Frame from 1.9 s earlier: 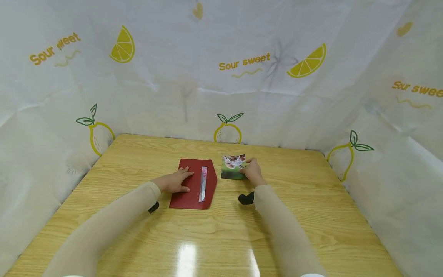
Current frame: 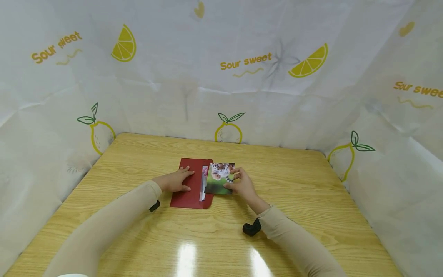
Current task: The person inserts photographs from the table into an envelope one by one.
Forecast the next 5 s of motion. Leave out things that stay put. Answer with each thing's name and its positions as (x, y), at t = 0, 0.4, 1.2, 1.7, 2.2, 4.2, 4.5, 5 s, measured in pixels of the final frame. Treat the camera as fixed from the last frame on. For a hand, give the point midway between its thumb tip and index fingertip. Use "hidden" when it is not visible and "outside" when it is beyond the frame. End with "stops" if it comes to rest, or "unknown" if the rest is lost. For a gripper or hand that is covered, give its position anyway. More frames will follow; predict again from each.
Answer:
green and white photograph: (219, 178) (218, 181) (215, 183) (213, 183) (211, 183) (208, 184) stops
right hand: (232, 180) (231, 182) (227, 184) (223, 183) (224, 177) (218, 181) (216, 181) (212, 182)

